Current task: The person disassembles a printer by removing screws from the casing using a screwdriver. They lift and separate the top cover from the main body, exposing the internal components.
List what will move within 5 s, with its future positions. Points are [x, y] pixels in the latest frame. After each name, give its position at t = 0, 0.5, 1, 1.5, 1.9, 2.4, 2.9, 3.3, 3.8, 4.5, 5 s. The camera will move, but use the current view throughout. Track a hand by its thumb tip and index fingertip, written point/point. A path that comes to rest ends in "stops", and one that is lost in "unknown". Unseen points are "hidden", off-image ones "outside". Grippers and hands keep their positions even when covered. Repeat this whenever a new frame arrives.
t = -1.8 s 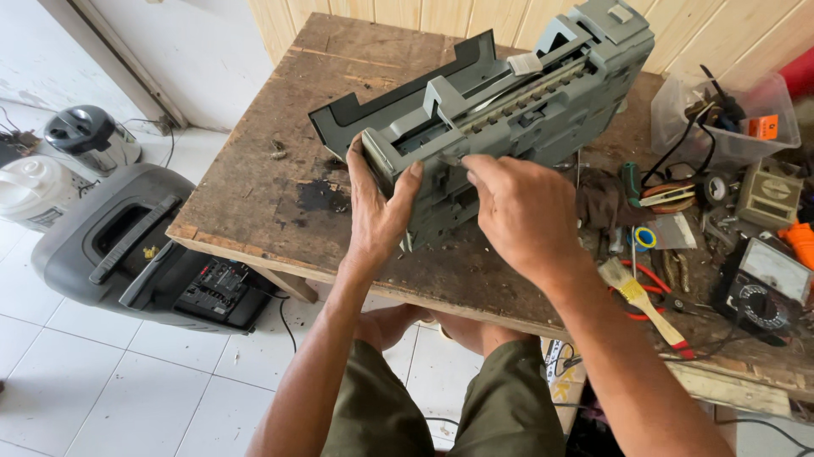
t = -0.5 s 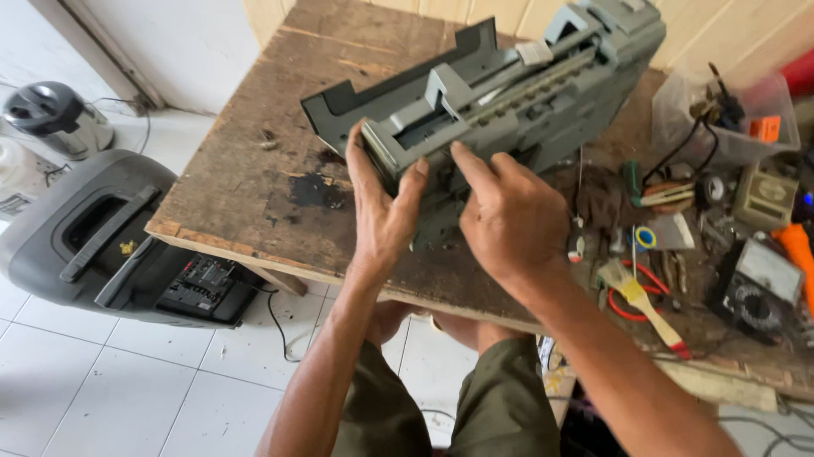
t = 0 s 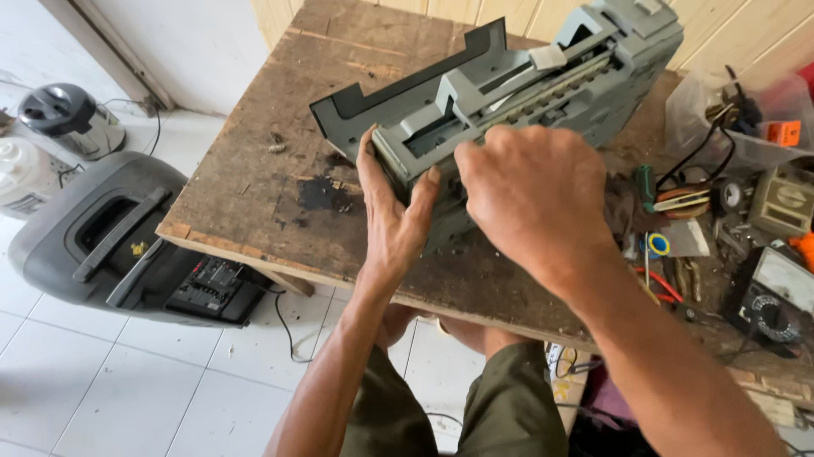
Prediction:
gray inkjet printer: [511, 114] [507, 113] [508, 117] [515, 112] [510, 113] [511, 113] [499, 113] [496, 124] [505, 128] [506, 141] [514, 142]
thin metal pry tool: hidden hidden hidden hidden hidden hidden hidden [491, 125] [448, 254] [442, 272] [426, 247]
left hand: [438, 170]/[372, 124] [436, 164]/[370, 120] [428, 170]/[377, 127] [442, 167]/[379, 132] [438, 163]/[377, 130] [441, 166]/[379, 129] [441, 170]/[372, 127] [404, 157]/[395, 136] [402, 145]/[400, 139] [388, 140]/[395, 150] [389, 139]/[391, 153]
right hand: [493, 163]/[476, 166] [499, 166]/[475, 162] [485, 111]/[493, 130] [446, 127]/[449, 108] [503, 151]/[488, 143] [513, 157]/[489, 135] [516, 123]/[517, 137] [521, 124]/[514, 131] [456, 261]/[447, 256] [443, 270]/[433, 265] [430, 248]/[420, 245]

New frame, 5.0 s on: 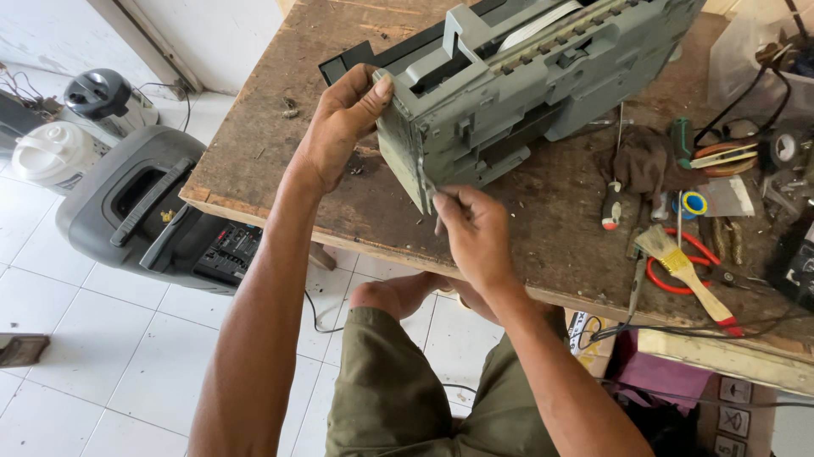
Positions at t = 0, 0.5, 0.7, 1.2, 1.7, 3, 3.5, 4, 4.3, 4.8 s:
gray inkjet printer: [521, 79] [520, 87] [519, 90] [518, 86] [514, 87] [510, 89] [520, 84] [538, 82] [558, 87] [576, 95]
thin metal pry tool: [434, 203] [443, 233] [443, 246] [431, 205] [430, 219] [410, 192] [400, 181] hidden hidden hidden
left hand: [388, 81]/[392, 99] [386, 82]/[387, 100] [387, 82]/[390, 99] [389, 83]/[387, 101] [388, 84]/[389, 104] [425, 157]/[384, 85] [407, 154]/[381, 74] [435, 116]/[368, 74] [478, 165]/[403, 96] [463, 188]/[430, 87]
right hand: [438, 203]/[428, 201] [445, 238]/[441, 256] [442, 237]/[431, 239] [431, 197]/[419, 199] [434, 218]/[422, 222] [404, 208]/[404, 208] [386, 199]/[375, 204] [649, 214]/[652, 216] [703, 78]/[740, 70] [669, 88]/[707, 100]

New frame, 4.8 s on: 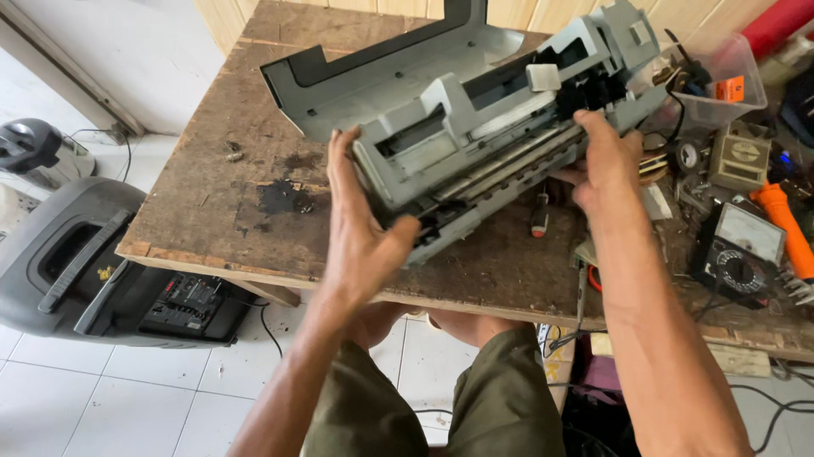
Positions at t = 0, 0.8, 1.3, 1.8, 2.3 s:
gray inkjet printer: [496, 127] [373, 160] [369, 148] [383, 185] [387, 199]
left hand: [400, 224]/[357, 133] [224, 245]/[183, 157] [216, 224]/[173, 138] [234, 283]/[183, 234] [250, 269]/[214, 225]
right hand: [578, 114]/[612, 121] [448, 223]/[510, 208] [471, 209]/[490, 195] [593, 143]/[574, 148] [553, 196]/[552, 185]

